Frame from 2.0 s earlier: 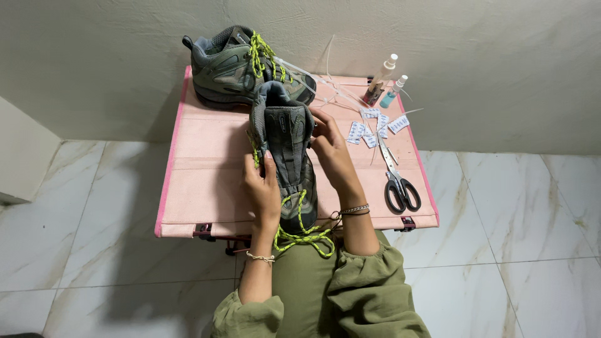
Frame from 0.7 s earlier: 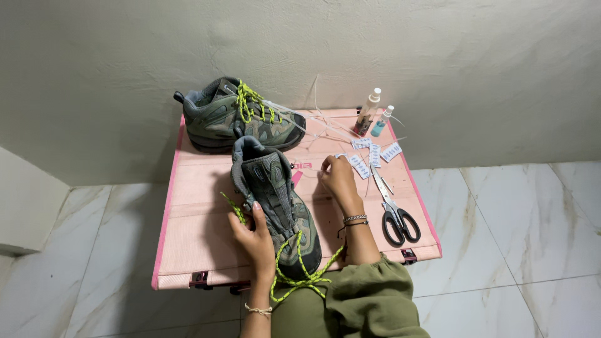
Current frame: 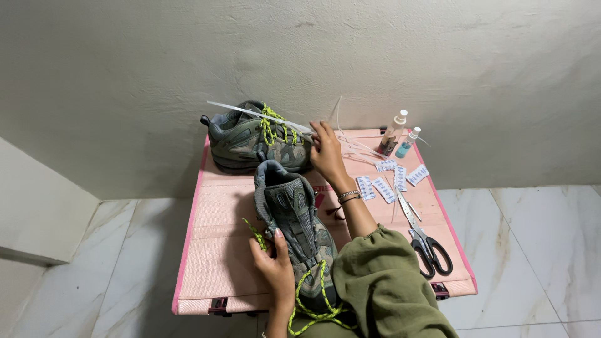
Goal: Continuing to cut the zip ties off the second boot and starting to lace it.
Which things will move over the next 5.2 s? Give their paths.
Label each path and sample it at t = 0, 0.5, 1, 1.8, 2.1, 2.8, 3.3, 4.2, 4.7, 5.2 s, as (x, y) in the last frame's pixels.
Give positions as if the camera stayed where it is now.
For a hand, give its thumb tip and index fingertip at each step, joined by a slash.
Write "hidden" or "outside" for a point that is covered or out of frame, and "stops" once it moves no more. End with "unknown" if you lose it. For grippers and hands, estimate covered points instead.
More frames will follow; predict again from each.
gray-green hiking boot: (295, 230) (296, 234) (275, 270) stops
neon green shoelace: (312, 310) (313, 312) (320, 323) (315, 319) (321, 318) (306, 281) (308, 277) (274, 304) (306, 265) (265, 289)
white zip tie: (272, 118) (289, 132) (271, 154) stops
left hand: (277, 235)/(272, 240) (277, 233)/(272, 241) (254, 251)/(276, 253) (247, 216)/(264, 214) (282, 224)/(285, 223) (349, 258)/(335, 223) (283, 253)/(272, 226) (333, 255)/(321, 225) (285, 246)/(269, 224) (329, 255)/(330, 252)
right hand: (317, 148)/(310, 124) (323, 157)/(318, 132) (329, 223)/(326, 208) (326, 264)/(317, 263) (337, 263)/(324, 247) (367, 240)/(365, 213) (353, 229)/(352, 212) (340, 239)/(332, 238) (382, 224)/(372, 196) (333, 262)/(318, 227)

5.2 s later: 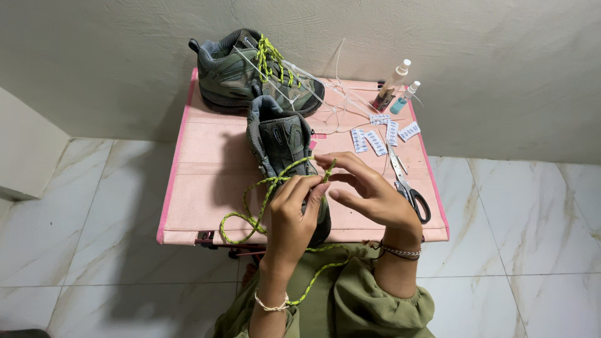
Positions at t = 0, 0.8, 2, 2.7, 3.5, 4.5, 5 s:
gray-green hiking boot: (283, 155) (289, 165) (289, 163) (288, 149) (293, 147) (279, 137) (278, 131)
neon green shoelace: (260, 214) (305, 201) (314, 240) (325, 237) (324, 233) (308, 236) (309, 233)
left hand: (327, 184)/(327, 182) (313, 206)/(287, 196) (303, 202)/(287, 196) (328, 200)/(306, 186) (325, 179)/(326, 185) (328, 178)/(318, 172) (330, 164)/(324, 161)
right hand: (329, 192)/(317, 159) (324, 170)/(326, 176) (327, 189)/(332, 196) (339, 166)/(333, 169) (342, 177)/(340, 176) (333, 186)/(332, 181) (335, 176)/(336, 173)

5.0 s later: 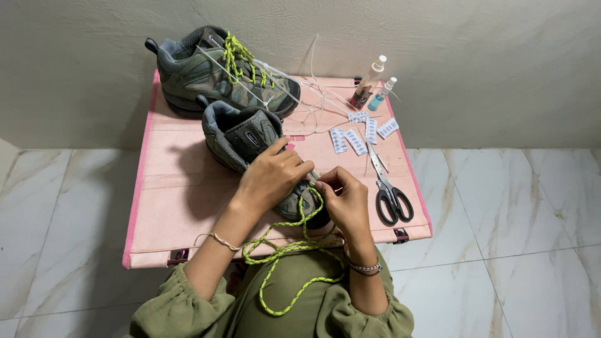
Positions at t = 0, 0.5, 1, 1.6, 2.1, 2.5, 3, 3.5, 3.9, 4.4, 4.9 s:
gray-green hiking boot: (252, 143) (246, 145) (253, 140) (258, 141) (257, 145) (255, 146) (252, 146) (252, 146) (249, 150) (242, 154) (246, 148)
left hand: (312, 172)/(305, 168) (309, 172)/(303, 168) (310, 171)/(305, 167) (309, 174)/(303, 170) (303, 182)/(301, 173) (302, 182)/(300, 174) (303, 182)/(300, 173) (303, 179)/(302, 172) (300, 173)/(298, 171) (302, 182)/(298, 179) (306, 170)/(301, 169)
right hand: (317, 183)/(318, 179) (315, 185)/(316, 181) (318, 187)/(315, 181) (318, 184)/(316, 181) (315, 185)/(313, 185) (308, 185)/(313, 178) (311, 181)/(312, 182) (311, 181)/(307, 177) (306, 183)/(306, 178) (304, 190)/(308, 186) (303, 180)/(310, 178)

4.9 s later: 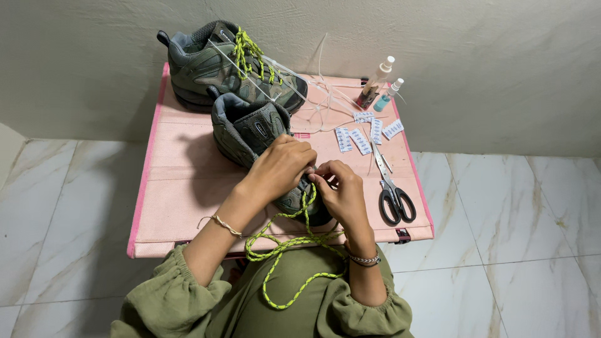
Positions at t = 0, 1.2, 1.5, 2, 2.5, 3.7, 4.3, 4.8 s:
left hand: (311, 167)/(307, 167) (306, 150)/(304, 154) (290, 127)/(292, 132) (306, 175)/(303, 173) (292, 142)/(301, 149) (302, 186)/(306, 187) (305, 177)/(298, 181) (307, 172)/(300, 170)
right hand: (309, 177)/(315, 175) (311, 178)/(315, 177) (309, 180)/(313, 178) (312, 182)/(314, 179) (311, 180)/(315, 180) (319, 174)/(318, 170) (305, 186)/(303, 174) (314, 177)/(313, 175)

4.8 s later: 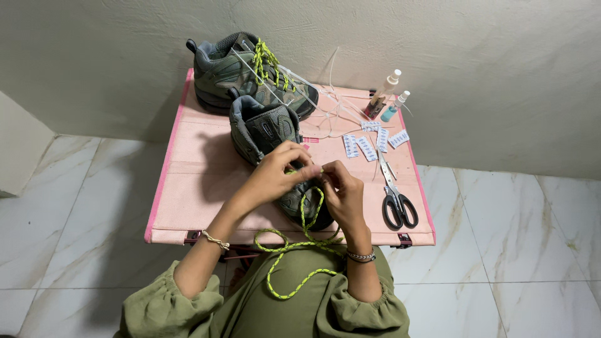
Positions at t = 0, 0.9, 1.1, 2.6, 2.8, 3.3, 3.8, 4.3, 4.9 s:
left hand: (318, 169)/(311, 168) (309, 179)/(315, 176) (308, 167)/(311, 170) (291, 141)/(293, 147) (299, 190)/(310, 176) (314, 170)/(309, 168) (313, 160)/(308, 158) (303, 173)/(309, 166) (309, 181)/(311, 173)
right hand: (324, 176)/(322, 174) (337, 181)/(326, 168) (336, 198)/(329, 187) (333, 176)/(330, 168) (327, 176)/(325, 168) (330, 177)/(326, 169) (311, 184)/(313, 172) (315, 172)/(313, 174) (327, 168)/(315, 173)

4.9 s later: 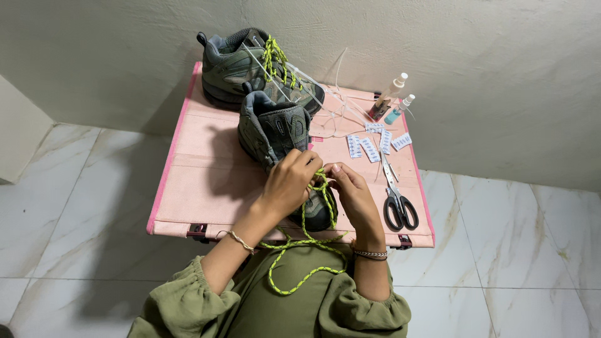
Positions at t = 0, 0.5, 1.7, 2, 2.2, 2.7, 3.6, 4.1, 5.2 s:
left hand: (313, 179)/(315, 171) (312, 162)/(313, 158) (295, 171)/(309, 170) (299, 165)/(310, 160) (301, 154)/(306, 146) (295, 180)/(314, 171) (305, 156)/(306, 157) (298, 144)/(302, 149) (302, 148)/(302, 152)
right hand: (332, 167)/(320, 171) (336, 182)/(334, 185) (329, 188)/(329, 176) (328, 187)/(325, 178) (328, 185)/(324, 181) (325, 198)/(319, 193) (323, 182)/(317, 176) (315, 200)/(318, 176) (319, 192)/(320, 189)

